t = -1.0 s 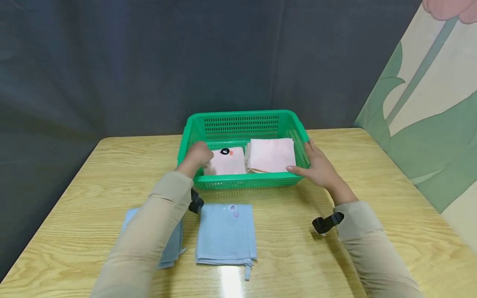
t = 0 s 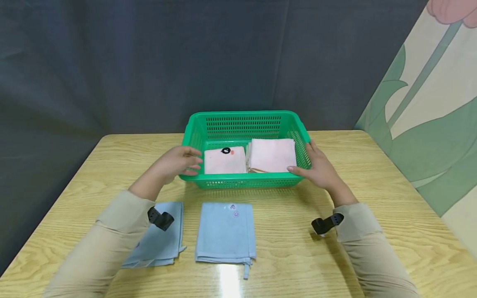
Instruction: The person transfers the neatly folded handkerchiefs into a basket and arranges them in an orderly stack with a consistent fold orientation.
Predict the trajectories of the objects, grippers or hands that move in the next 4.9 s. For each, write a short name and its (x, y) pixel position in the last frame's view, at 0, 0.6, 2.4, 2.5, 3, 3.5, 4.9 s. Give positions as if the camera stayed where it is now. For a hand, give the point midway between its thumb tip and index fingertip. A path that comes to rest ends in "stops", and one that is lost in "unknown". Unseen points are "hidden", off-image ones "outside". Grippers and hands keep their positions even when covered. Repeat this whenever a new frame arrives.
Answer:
light blue folded handkerchief with white label: (151, 235) (151, 235) (151, 234) (151, 234) (151, 234) (152, 233) (160, 205)
left hand: (205, 157) (180, 164) (145, 209) (145, 210) (145, 211) (145, 207) (150, 180)

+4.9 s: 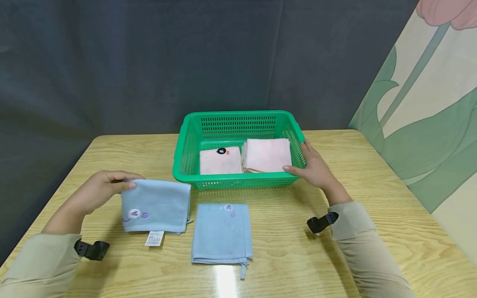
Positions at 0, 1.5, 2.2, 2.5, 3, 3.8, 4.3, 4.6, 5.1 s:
light blue folded handkerchief with white label: (156, 206) (173, 186) (188, 155) (192, 144) (201, 141) (213, 152) (214, 158) stops
left hand: (144, 181) (152, 163) (167, 131) (172, 122) (182, 119) (201, 132) (203, 143) (206, 145) (209, 141)

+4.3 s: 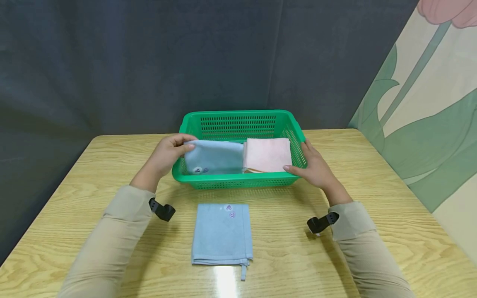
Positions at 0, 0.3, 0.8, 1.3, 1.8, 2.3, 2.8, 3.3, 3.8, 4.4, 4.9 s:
left hand: (203, 143) (205, 145) (209, 141) (214, 142) (213, 143) (211, 143) (213, 142) (217, 139) (223, 150) (224, 175) (226, 201)

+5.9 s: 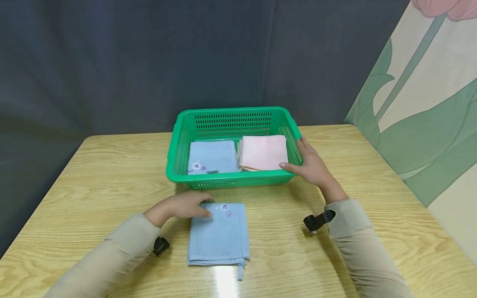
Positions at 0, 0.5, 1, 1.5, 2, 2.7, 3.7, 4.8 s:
light blue folded handkerchief with hanging loop: (219, 234) (219, 234) (219, 235) (221, 236) (221, 234) (222, 229) (223, 204) (219, 158)
left hand: (220, 207) (215, 207) (212, 210) (213, 210) (219, 204) (218, 201) (217, 179) (206, 133)

